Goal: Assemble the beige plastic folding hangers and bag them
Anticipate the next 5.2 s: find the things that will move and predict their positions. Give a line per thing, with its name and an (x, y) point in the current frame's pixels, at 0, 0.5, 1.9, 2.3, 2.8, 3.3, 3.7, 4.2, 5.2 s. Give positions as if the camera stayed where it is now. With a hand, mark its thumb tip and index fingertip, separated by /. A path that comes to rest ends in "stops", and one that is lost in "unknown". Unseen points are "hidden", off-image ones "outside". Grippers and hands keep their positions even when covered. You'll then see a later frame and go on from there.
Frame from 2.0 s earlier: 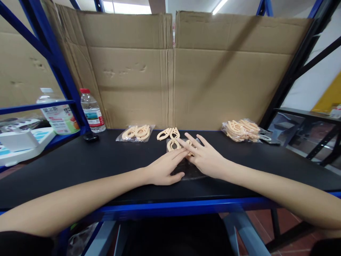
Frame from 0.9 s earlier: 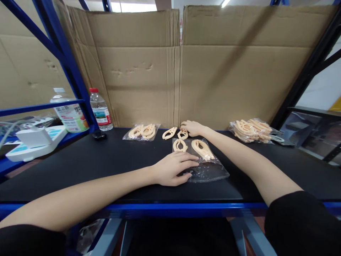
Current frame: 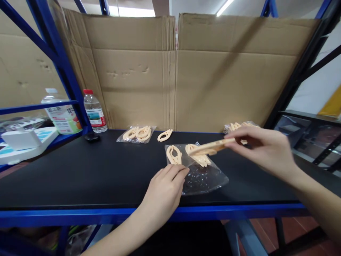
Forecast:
beige folding hanger: (211, 147) (184, 159) hidden hidden hidden hidden hidden hidden hidden
beige folding hanger: (165, 135) (165, 135) (175, 136) (213, 144) (194, 166) (187, 153) hidden hidden hidden
clear plastic bag of beige hangers: (194, 169) (190, 162) (191, 168) (192, 168) (188, 162) (187, 163) (190, 166) (189, 165) (185, 163)
left hand: (180, 180)/(191, 172) (180, 179)/(189, 161) (183, 185)/(188, 166) (182, 182)/(189, 165) (178, 178)/(187, 160) (180, 180)/(190, 161) (170, 184)/(184, 172) (176, 181)/(187, 162) (169, 178)/(172, 183)
right hand: (227, 143)/(225, 140) (190, 172)/(186, 173) (185, 134)/(182, 136) (235, 144)/(230, 141) (197, 185)/(192, 179) (196, 166)/(192, 162) (213, 169)/(209, 168) (199, 163)/(190, 151) (214, 164)/(213, 169)

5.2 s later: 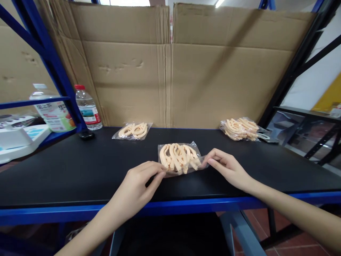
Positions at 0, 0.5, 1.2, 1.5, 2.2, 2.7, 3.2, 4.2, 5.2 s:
clear plastic bag of beige hangers: (180, 159) (180, 163) (178, 178) (176, 181) (130, 128) (131, 130) hidden (136, 126) (136, 126)
clear plastic hanger bag: (241, 127) (241, 127) (241, 127) (241, 127) (241, 127) (241, 127) (241, 127) (241, 127) (230, 119)
left hand: (163, 173)/(166, 178) (162, 170)/(164, 174) (158, 208)/(165, 195) (146, 204)/(162, 204) (115, 111)/(117, 114) (126, 120)/(123, 119) unknown
right hand: (208, 159)/(207, 164) (207, 165)/(203, 167) (225, 202)/(202, 185) (222, 199)/(206, 192) (149, 113)/(145, 115) (145, 121)/(148, 121) (171, 146)/(170, 146) (265, 122)/(263, 123) (233, 119)/(239, 120)

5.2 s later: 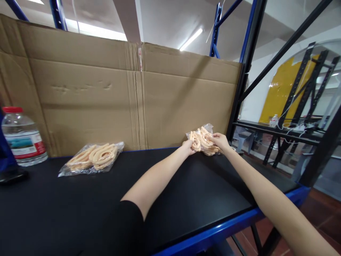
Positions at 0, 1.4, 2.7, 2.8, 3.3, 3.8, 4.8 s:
clear plastic hanger bag: (201, 139) (152, 176) (164, 161) (163, 157) (139, 140) (105, 137) (97, 153)
bunch of beige folding hangers: (201, 140) (152, 174) (166, 163) (168, 160) (170, 166) (168, 168) (156, 164)
left hand: (197, 135)/(198, 136) (131, 183)/(152, 172) (154, 137)/(153, 140) (157, 133)/(156, 135) (146, 121)/(147, 119) (93, 136)/(89, 138) (159, 176)/(161, 162)
right hand: (206, 137)/(211, 138) (168, 188)/(161, 182) (183, 155)/(178, 157) (181, 153)/(177, 157) (179, 155)/(175, 156) (177, 157)/(175, 163) (170, 171)/(160, 161)

